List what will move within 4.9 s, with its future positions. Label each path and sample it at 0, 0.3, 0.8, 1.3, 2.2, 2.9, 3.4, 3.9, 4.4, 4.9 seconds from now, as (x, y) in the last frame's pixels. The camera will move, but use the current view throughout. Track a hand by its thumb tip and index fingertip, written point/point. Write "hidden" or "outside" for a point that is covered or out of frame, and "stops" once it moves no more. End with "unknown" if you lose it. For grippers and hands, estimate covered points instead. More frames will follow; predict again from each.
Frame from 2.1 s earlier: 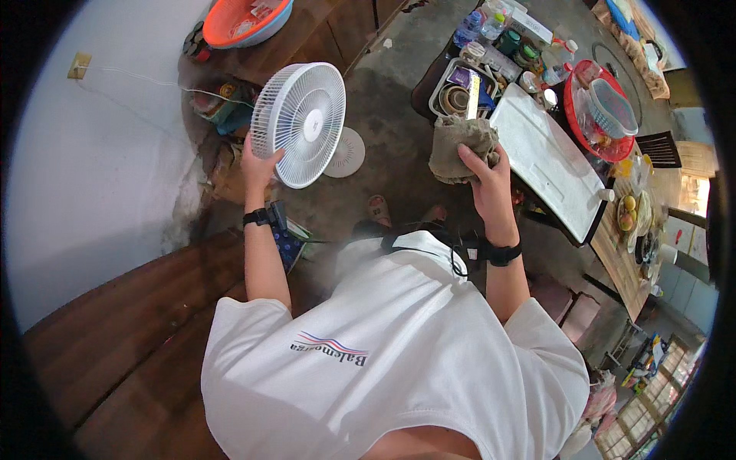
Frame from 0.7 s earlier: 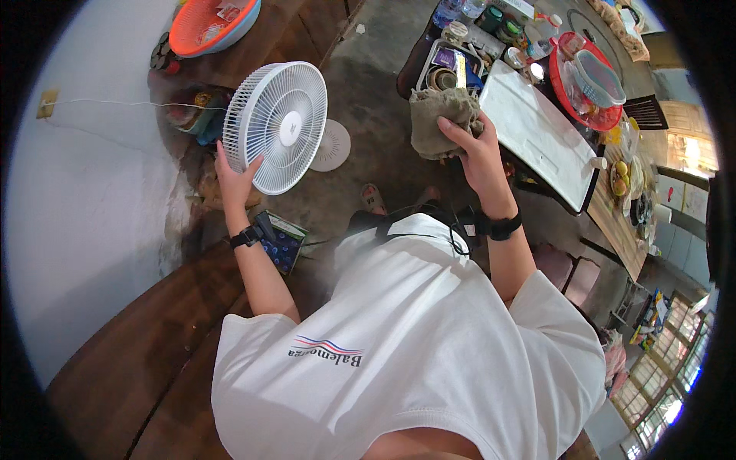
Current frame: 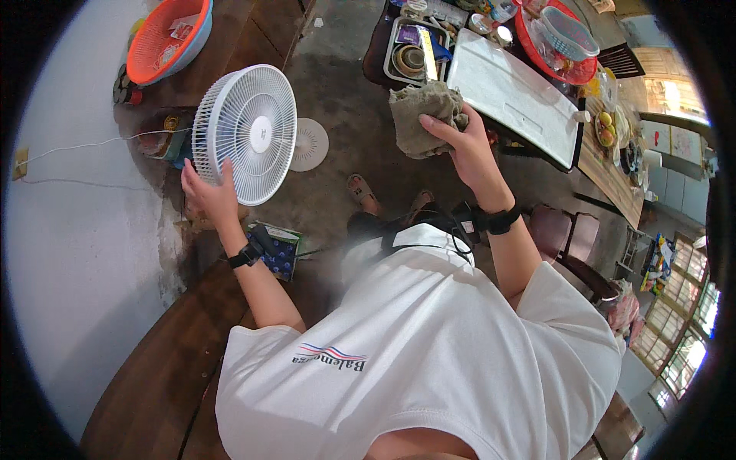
white pedestal fan: (247, 135) (249, 136) (280, 144) stops
gray cleaning rag: (425, 118) (471, 137) (569, 204) (596, 235) (589, 171) (582, 166) (594, 182) (583, 167) (582, 164) (596, 180)
left hand: (230, 161)/(186, 159) (233, 152)/(196, 153) (464, 118)/(453, 109) (584, 143)/(580, 134) (589, 181)/(586, 177) (583, 173)/(580, 167) (583, 172)/(579, 165) (579, 173)/(589, 160) (574, 172)/(582, 156) (567, 168)/(572, 152)
right hand: (427, 119)/(424, 100) (473, 139)/(468, 119) (571, 211)/(569, 191) (601, 235)/(600, 228) (586, 173)/(590, 172) (583, 168)/(587, 166) (593, 185)/(598, 184) (580, 176)/(587, 170) (579, 172)/(586, 166) (594, 184)/(600, 182)

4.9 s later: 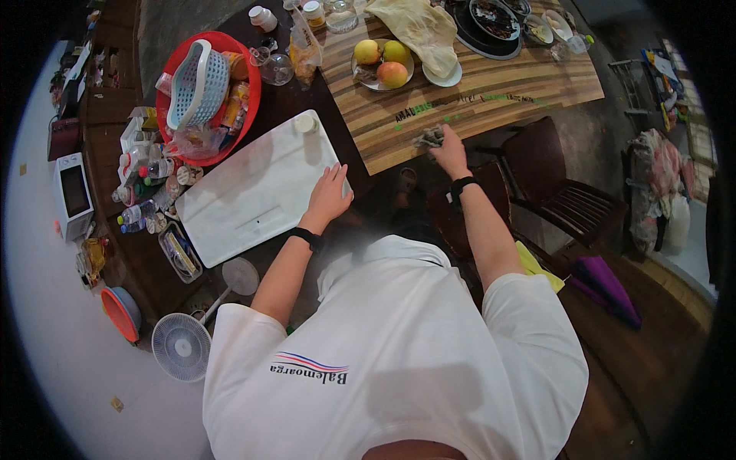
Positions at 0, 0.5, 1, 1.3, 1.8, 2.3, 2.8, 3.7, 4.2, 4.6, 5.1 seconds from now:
gray cleaning rag: (430, 138) (433, 138) (365, 162) (365, 159) (438, 134) (449, 129) (423, 132) (373, 144) (440, 115) (426, 113) (362, 136)
left hand: (350, 192)/(343, 165) (356, 195)/(349, 171) (358, 203)/(353, 181) (359, 205)/(353, 182) (376, 190)/(368, 171) (378, 186)/(367, 167) (361, 179)/(356, 167) (354, 160)/(350, 157) (367, 148)/(363, 148) (358, 150)/(355, 150) (343, 164)/(340, 162)
right hand: (431, 147)/(441, 132) (430, 147)/(440, 134) (373, 171)/(375, 154) (369, 166)/(375, 152) (436, 136)/(448, 126) (443, 133)/(459, 122) (419, 141)/(431, 130) (372, 148)/(379, 132) (435, 118)/(443, 106) (425, 120)/(431, 108) (366, 142)/(368, 130)

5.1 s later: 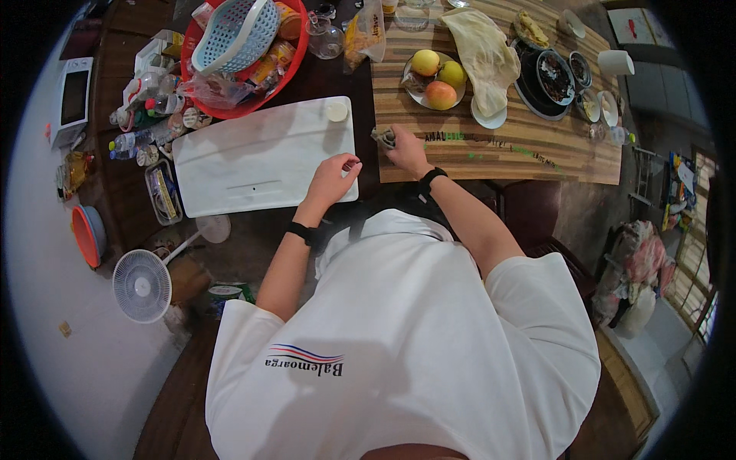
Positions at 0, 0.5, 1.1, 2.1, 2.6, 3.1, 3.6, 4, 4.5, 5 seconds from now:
gray cleaning rag: (384, 138) (391, 138) (465, 143) (453, 128) (392, 123) (383, 127) (444, 134) (488, 150) (513, 160) (520, 159)
left hand: (360, 166)/(356, 161) (369, 155)/(366, 152) (407, 144)/(402, 142) (389, 155)/(385, 153) (383, 159)/(379, 155) (383, 164)/(378, 161) (410, 162)/(406, 158) (439, 148)/(435, 149) (458, 117)/(459, 117) (465, 122)/(467, 123)
right hand: (386, 146)/(392, 135) (388, 141)/(401, 127) (461, 141)/(473, 135) (444, 131)/(458, 124) (387, 132)/(398, 122) (379, 131)/(390, 120) (441, 131)/(451, 130) (485, 146)/(491, 148) (513, 156)/(516, 159) (521, 155)/(523, 157)

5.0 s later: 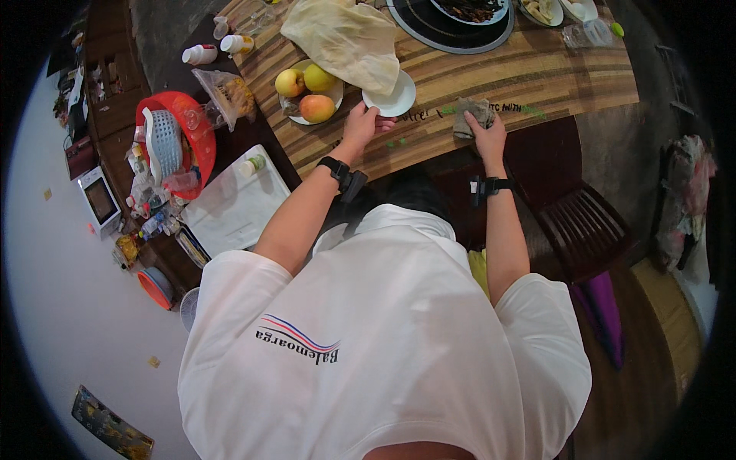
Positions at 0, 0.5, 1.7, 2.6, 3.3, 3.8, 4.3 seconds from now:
gray cleaning rag: (471, 116) (490, 122) (461, 115) (352, 135) (292, 159) (339, 136) (405, 103)
small white bowl: (390, 94) (433, 81) (445, 65) stops
left hand: (377, 108)/(385, 105) (414, 95)/(421, 95) (379, 141)/(374, 148) (301, 169)/(306, 171) (288, 173)/(296, 174) (303, 166)/(311, 168) (309, 159)/(316, 161)
right hand: (466, 112)/(478, 111) (487, 117)/(496, 117) (450, 114)/(467, 111) (358, 148)/(358, 131) (300, 171)/(300, 156) (336, 138)/(347, 124) (403, 106)/(413, 91)

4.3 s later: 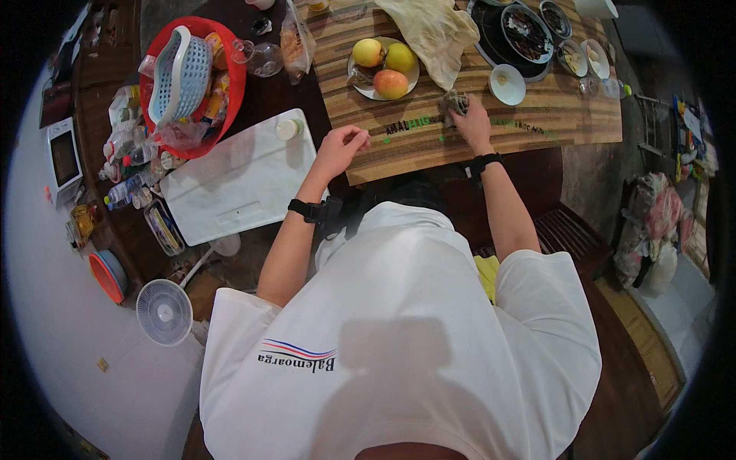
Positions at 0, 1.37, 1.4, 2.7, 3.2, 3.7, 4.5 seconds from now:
gray cleaning rag: (454, 107) (334, 134) (338, 133) (449, 124) (449, 125) (456, 121) (390, 102)
glass plate of apples: (383, 69) (383, 69) (383, 69) (381, 71) (372, 87) (359, 123) (295, 168)
left hand: (365, 133)/(367, 139) (315, 154)/(321, 157) (319, 151)/(325, 153) (362, 92)/(354, 83) (352, 110)/(346, 96) (338, 145)/(332, 129) (287, 191)/(280, 175)
right hand: (452, 109)/(463, 98) (351, 143)/(334, 128) (355, 143)/(338, 127) (452, 137)/(458, 117) (452, 135)/(458, 116) (453, 129)/(460, 111) (394, 110)/(396, 89)

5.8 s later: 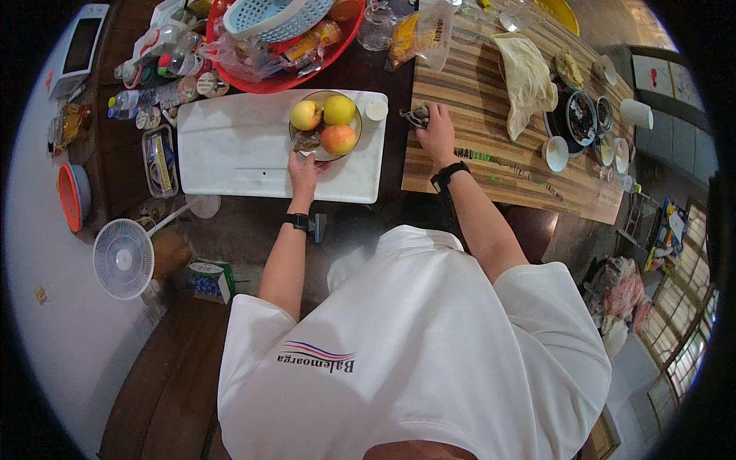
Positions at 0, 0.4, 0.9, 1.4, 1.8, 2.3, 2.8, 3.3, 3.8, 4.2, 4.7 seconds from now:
gray cleaning rag: (416, 116) (419, 108) (427, 110) (495, 129) (486, 121) (423, 93) (424, 86) (488, 105) (472, 94) (444, 82) (403, 85)
glass plate of apples: (324, 125) (320, 123) (313, 125) (308, 128) (313, 129) (318, 128) (315, 129) stops
left hand: (313, 153)/(306, 144) (312, 150)/(302, 141) (307, 149)/(293, 142) (302, 150)/(288, 143) (305, 153)/(294, 146) (308, 153)/(296, 147) (307, 152)/(293, 147) stops
right hand: (422, 126)/(426, 106) (416, 116)/(425, 103) (426, 118)/(440, 106) (493, 134)/(506, 126) (482, 131)/(498, 119) (425, 104)/(437, 88) (429, 99)/(436, 81) (489, 117)/(501, 100) (470, 106)/(484, 90) (444, 96)/(451, 78) (410, 100)/(410, 77)

